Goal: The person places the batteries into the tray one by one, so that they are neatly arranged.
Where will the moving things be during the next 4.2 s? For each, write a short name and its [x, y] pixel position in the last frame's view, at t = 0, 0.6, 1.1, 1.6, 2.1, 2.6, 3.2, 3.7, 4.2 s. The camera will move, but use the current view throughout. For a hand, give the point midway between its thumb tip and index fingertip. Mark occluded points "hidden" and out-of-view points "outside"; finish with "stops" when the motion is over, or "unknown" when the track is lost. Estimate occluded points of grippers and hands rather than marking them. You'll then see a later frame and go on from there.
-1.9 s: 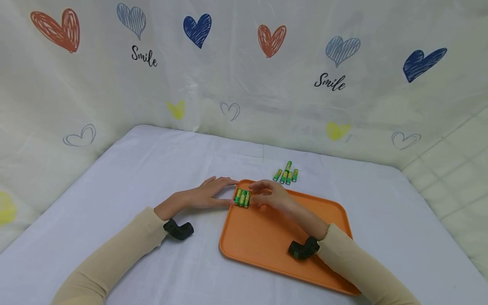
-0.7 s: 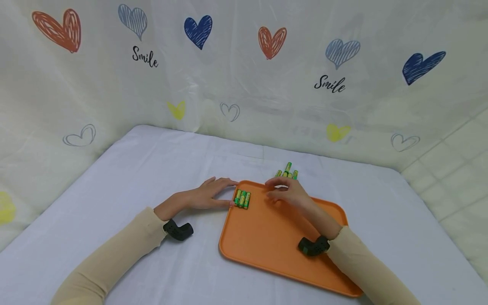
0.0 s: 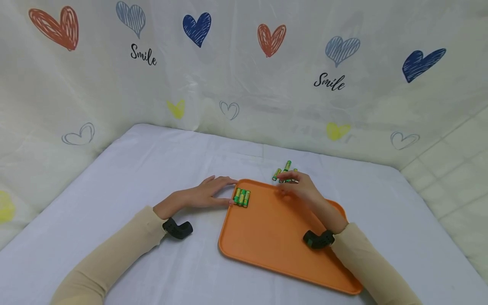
right hand: [285, 182] [291, 178] [297, 176] stops

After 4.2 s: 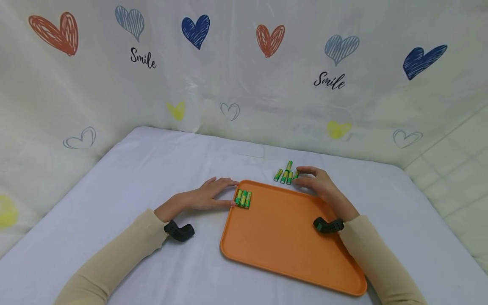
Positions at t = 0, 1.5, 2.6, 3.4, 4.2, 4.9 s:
green and yellow battery: [297, 175] [279, 180] [259, 198] [253, 201] stops
right hand: [302, 175] [286, 181] [264, 197] [258, 200] [259, 197] [269, 190]

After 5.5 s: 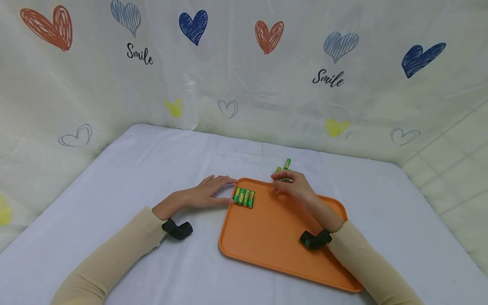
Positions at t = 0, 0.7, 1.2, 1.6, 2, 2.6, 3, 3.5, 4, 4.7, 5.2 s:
green and yellow battery: [288, 176] [288, 176] [288, 176] [286, 176] [286, 177] [287, 176] [285, 175] [283, 175] [277, 179] [263, 194] [257, 201]
right hand: [279, 181] [292, 174] [296, 172] [294, 176] [294, 177] [295, 176] [293, 176] [290, 176] [284, 179] [271, 193] [265, 199]

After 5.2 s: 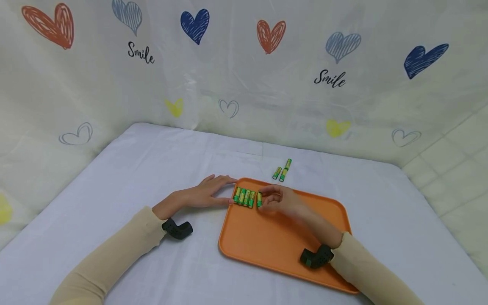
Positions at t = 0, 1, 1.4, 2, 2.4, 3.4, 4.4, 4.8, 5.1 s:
right hand: [267, 199] [265, 198] [267, 196] [269, 192] [273, 188] [289, 174] stops

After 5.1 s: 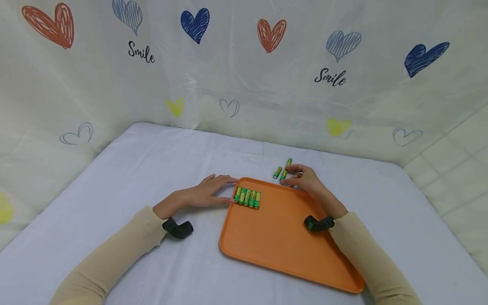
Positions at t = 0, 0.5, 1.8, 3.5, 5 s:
green and yellow battery: [284, 175] [284, 176] [274, 182] [264, 201] [263, 202]
right hand: [290, 175] [290, 175] [282, 182] [272, 200] [275, 192]

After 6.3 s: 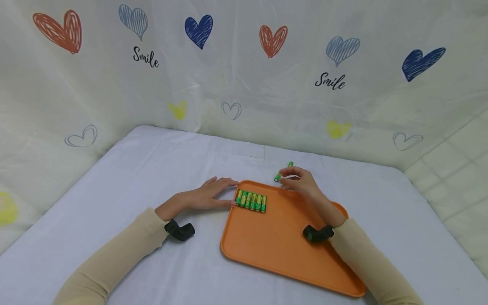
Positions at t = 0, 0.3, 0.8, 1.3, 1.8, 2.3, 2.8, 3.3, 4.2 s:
green and yellow battery: [290, 165] [290, 165] [290, 165] [293, 164] hidden hidden hidden [293, 177] [296, 179]

